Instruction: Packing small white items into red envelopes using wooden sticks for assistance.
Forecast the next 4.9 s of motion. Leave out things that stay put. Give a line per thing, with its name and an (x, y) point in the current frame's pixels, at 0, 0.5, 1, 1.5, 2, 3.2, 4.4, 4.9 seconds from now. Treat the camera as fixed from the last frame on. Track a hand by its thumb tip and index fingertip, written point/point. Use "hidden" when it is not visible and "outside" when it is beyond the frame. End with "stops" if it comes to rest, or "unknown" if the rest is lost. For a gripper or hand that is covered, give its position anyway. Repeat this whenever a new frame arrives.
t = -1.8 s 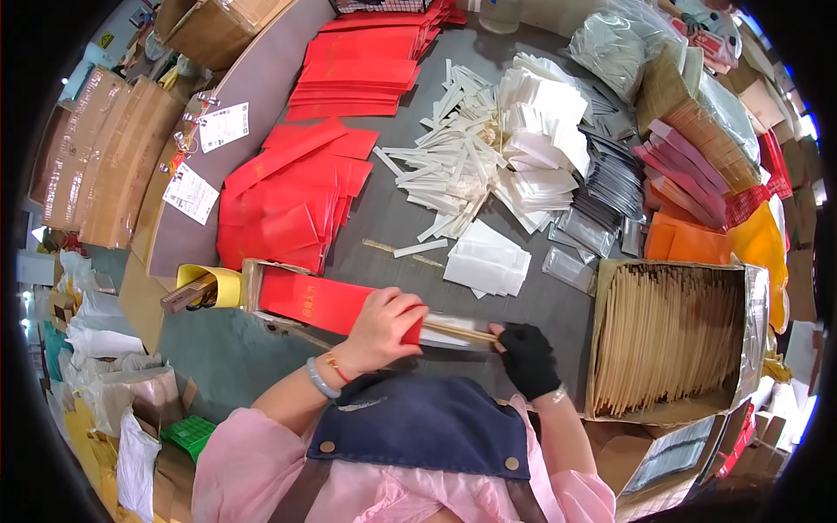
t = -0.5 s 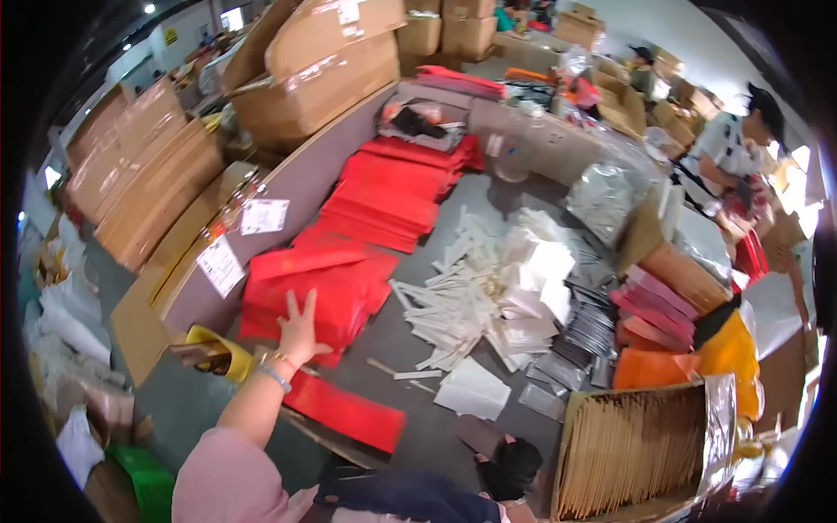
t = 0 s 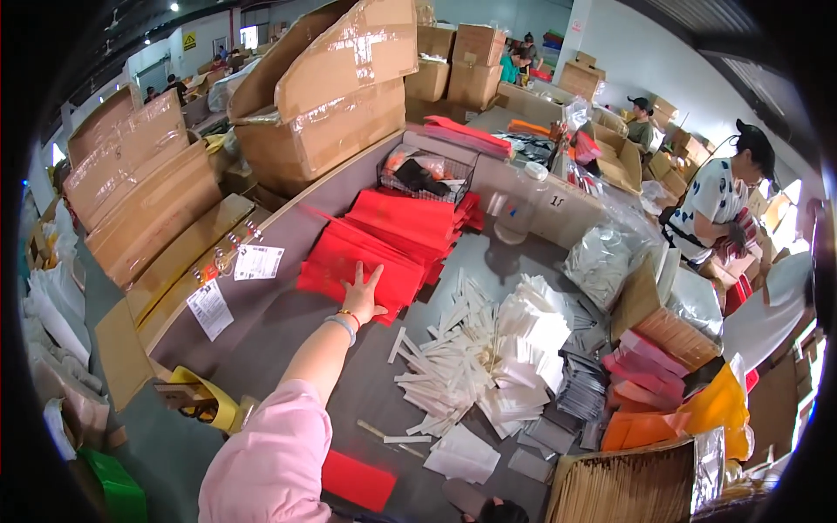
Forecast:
clear plastic guide strip: (471, 498) (470, 496) (471, 498) (463, 502) (435, 510) (442, 508) stops
pile of red envelopes: (362, 267) (361, 277) (360, 285) (350, 295) stops
red envelope: (353, 479) (353, 479) (353, 479) (325, 463) (321, 459) stops
white napkin and toothpick packet: hidden hidden hidden hidden hidden (454, 453) (425, 500) (418, 500)
left hand: (384, 315)/(378, 264) (343, 279)/(347, 259) (317, 310)/(326, 296) (390, 491)/(387, 459) (386, 494)/(375, 448) (429, 460)/(436, 448) (397, 498)/(420, 490) (387, 498)/(395, 481)
right hand: (467, 515)/(492, 499) (484, 509)/(500, 497) (468, 515)/(495, 502) outside/(486, 504) outside/(448, 500) outside (483, 516)/(484, 501) (474, 517)/(473, 504)

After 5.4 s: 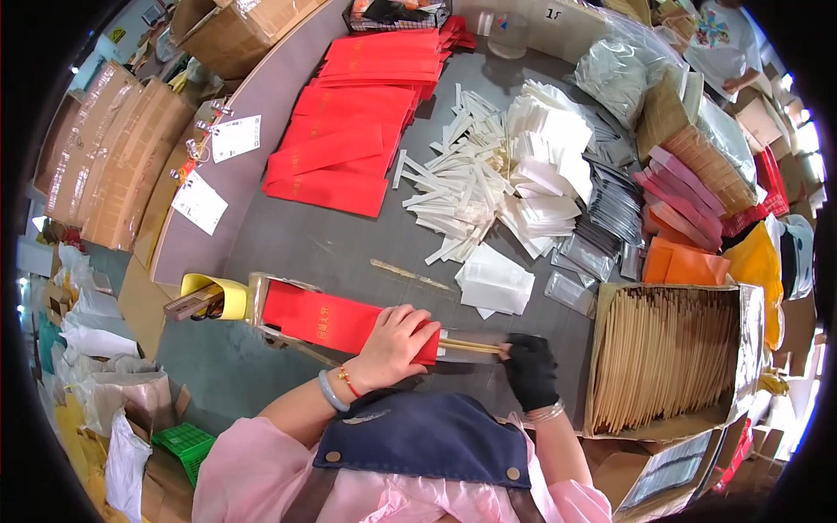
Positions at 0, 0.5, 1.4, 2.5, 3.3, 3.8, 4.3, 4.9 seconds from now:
clear plastic guide strip: (477, 349) (467, 351) (446, 351) (481, 353) (481, 353) (481, 353) (472, 342) (481, 346)
red envelope: (347, 323) (354, 321) (304, 210) (304, 210) (304, 210) (304, 210) (304, 210) hidden
red envelope: hidden hidden (335, 315) (337, 319) (337, 319) (346, 323) (356, 325) (298, 222)
pair of wooden chopsticks: hidden hidden hidden hidden (493, 334) (459, 345) hidden hidden
white napkin and toothpick packet: hidden hidden hidden (485, 286) (462, 350) (453, 345) hidden hidden
left hand: (426, 369)/(438, 327) (426, 346)/(438, 343) (417, 344)/(392, 291) (462, 298)/(465, 285) (424, 352)/(434, 344) (431, 367)/(443, 326) (435, 351)/(455, 334) (417, 338)/(395, 293)
right hand: (496, 355)/(498, 346) (472, 371)/(488, 336) (448, 375)/(462, 338) (649, 384)/(658, 381) (525, 360)/(521, 346) (492, 353)/(492, 342) (472, 359)/(491, 324) (491, 371)/(514, 338)

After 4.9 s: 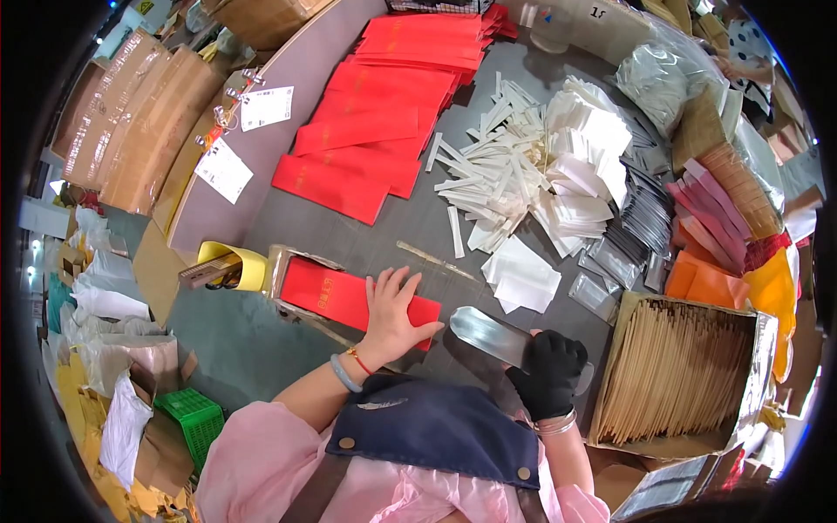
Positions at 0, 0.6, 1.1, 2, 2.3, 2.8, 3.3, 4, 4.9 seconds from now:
clear plastic guide strip: (504, 343) (479, 345) (497, 347) (497, 347) (497, 347) (488, 340) (510, 339) (461, 338) (493, 348)
red envelope: (353, 299) (370, 308) (370, 308) (370, 308) (366, 304) (381, 307) (332, 189) stops
red envelope: hidden hidden hidden hidden hidden hidden (394, 316) (361, 298) (354, 297)
pair of wooden chopsticks: hidden hidden hidden (516, 335) (484, 340) hidden hidden hidden hidden
white napkin and toothpick packet: hidden hidden (462, 263) (486, 342) (476, 338) hidden hidden hidden hidden
thin white toothpick packet: (455, 231) (455, 231) (451, 268) (442, 260) (442, 260) (442, 260) (442, 260) (442, 260) (508, 271)
left hand: (437, 327)/(419, 279) (445, 261)/(458, 234) (447, 266)/(444, 262) (455, 348)/(460, 330) (441, 356)/(453, 313) (455, 350)/(478, 319) (411, 294)/(411, 257) (435, 321)/(424, 271) (490, 280)/(489, 265)
right hand: (507, 367)/(534, 337) (525, 345)/(551, 317) (657, 402)/(668, 401) (562, 366)/(559, 350) (524, 360)/(525, 348) (481, 348)/(498, 325) (513, 364)/(539, 336) (457, 356)/(477, 317) (660, 402)/(662, 401)

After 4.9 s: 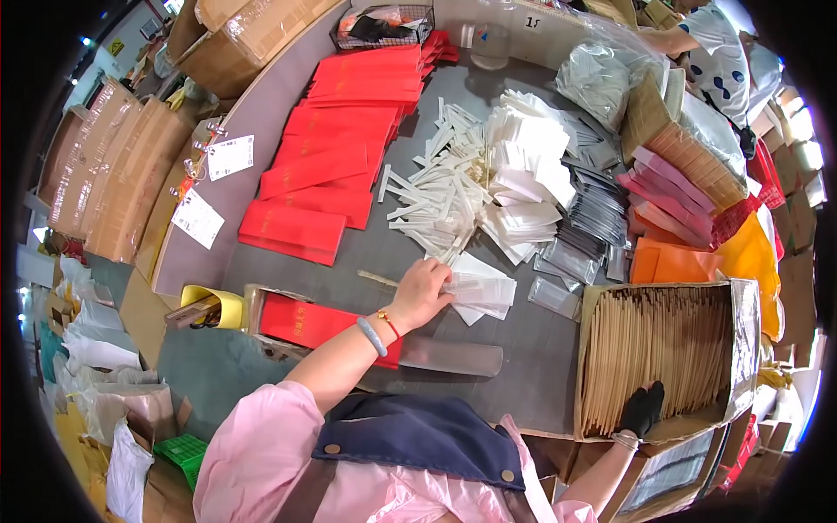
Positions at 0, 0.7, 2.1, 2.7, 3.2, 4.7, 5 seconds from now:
clear plastic guide strip: (450, 356) (450, 356) (469, 353) (430, 352) (459, 355) stops
red envelope: (323, 326) (330, 328) (300, 220) stops
white napkin and toothpick packet: (476, 289) (452, 354) hidden hidden hidden hidden hidden
left hand: (450, 295)/(446, 281) (410, 365)/(415, 328) (405, 352)/(380, 304) (415, 311)/(409, 271) (410, 279)/(415, 256) (467, 300)/(467, 288) (469, 304)/(470, 287)
right hand: (646, 386)/(649, 385) (505, 371)/(499, 361) (476, 377)/(496, 341) (441, 361)/(456, 323) (522, 357)/(537, 335) (620, 375)/(634, 369) (631, 392)/(642, 387)

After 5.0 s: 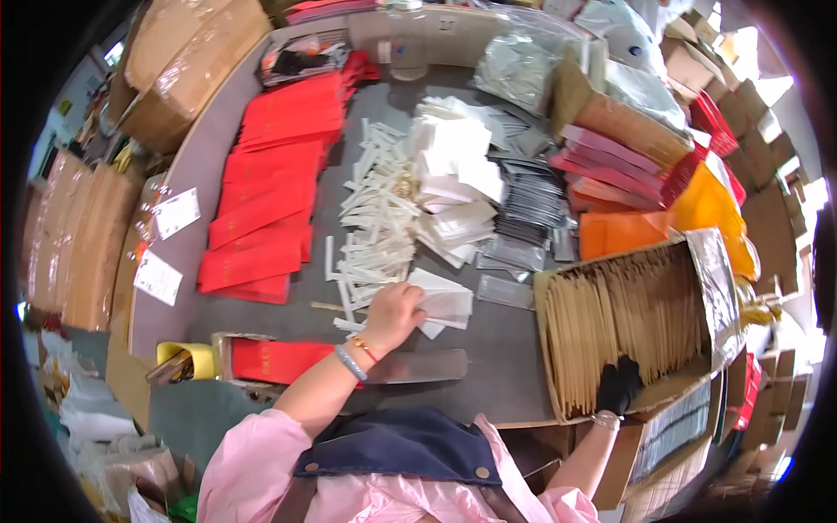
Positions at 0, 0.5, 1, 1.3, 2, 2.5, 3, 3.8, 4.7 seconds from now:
clear plastic guide strip: (418, 365) (418, 365) (418, 365) (418, 365) (413, 364) (426, 361) (383, 368) (417, 365) (417, 365)
red envelope: (288, 361) (288, 361) (288, 361) (289, 365) (292, 360) (235, 299) stops
pair of wooden chopsticks: hidden (624, 337) (446, 351) (411, 368) hidden hidden hidden hidden hidden
white napkin and toothpick packet: (445, 303) (411, 366) (410, 365) (397, 364) hidden hidden hidden hidden hidden
white napkin and toothpick packet: hidden hidden hidden hidden hidden hidden hidden (391, 316) (415, 369)
left hand: (422, 315)/(419, 298) (394, 373)/(395, 358) (382, 377)/(380, 366) (372, 392)/(369, 350) (369, 371)/(380, 361) (371, 369)/(340, 331) (360, 352)/(351, 325) (373, 324)/(364, 319) (399, 371)/(397, 358)
right hand: (609, 366)/(620, 358) (620, 365)/(627, 359) (493, 369)/(486, 354) (452, 371)/(442, 359) (431, 378)/(432, 346) (442, 384)/(454, 346) (404, 381)/(410, 344) (618, 354)/(623, 352) (490, 356)/(487, 349)

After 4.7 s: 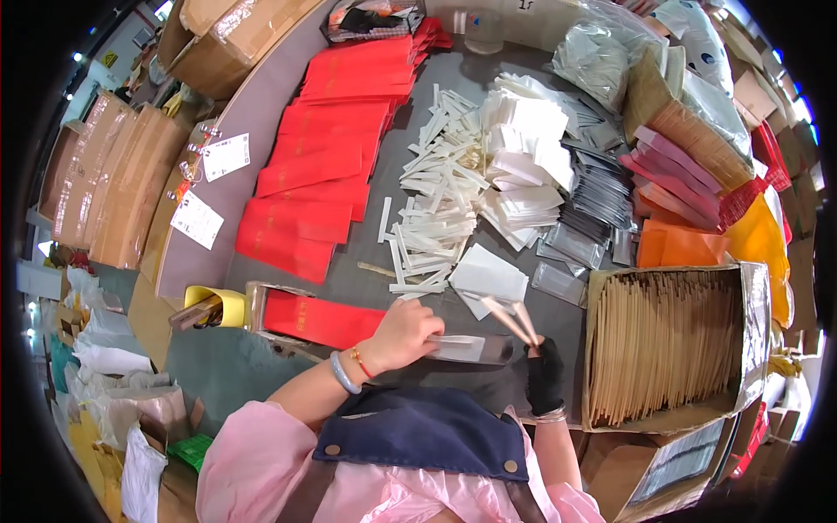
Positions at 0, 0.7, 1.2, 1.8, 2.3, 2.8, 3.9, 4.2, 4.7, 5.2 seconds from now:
clear plastic guide strip: (473, 349) (473, 349) (482, 333) (459, 350) (455, 344) (455, 344) (455, 344) (445, 339) (470, 333) (468, 350)
red envelope: (332, 323) (337, 327) (311, 281) (266, 246) stops
red envelope: hidden hidden (362, 336) (327, 319) (325, 324) (325, 324) (339, 326) (346, 324) (285, 221) (285, 221)
pair of wooden chopsticks: (515, 322) (465, 338) hidden hidden hidden hidden hidden hidden hidden hidden
white napkin and toothpick packet: (456, 348) (440, 338) hidden hidden hidden hidden hidden hidden hidden hidden
white napkin and toothpick packet: hidden hidden hidden hidden hidden (483, 281) (438, 337) hidden hidden hidden
left hand: (439, 347)/(440, 333) (427, 362)/(434, 319) (383, 313)/(394, 306) (408, 340)/(384, 296) (403, 291)/(402, 288) (464, 283)/(465, 267) (420, 361)/(425, 316) (430, 351)/(443, 319) (383, 317)/(375, 280) (411, 340)/(385, 293)
right hand: (533, 347)/(531, 339) (484, 343)/(487, 336) (483, 359)/(499, 325) (458, 371)/(472, 334) (569, 340)/(587, 321) (648, 368)/(652, 365) (496, 342)/(498, 332) (442, 352)/(456, 325) (484, 360)/(503, 326) (478, 373)/(493, 337)

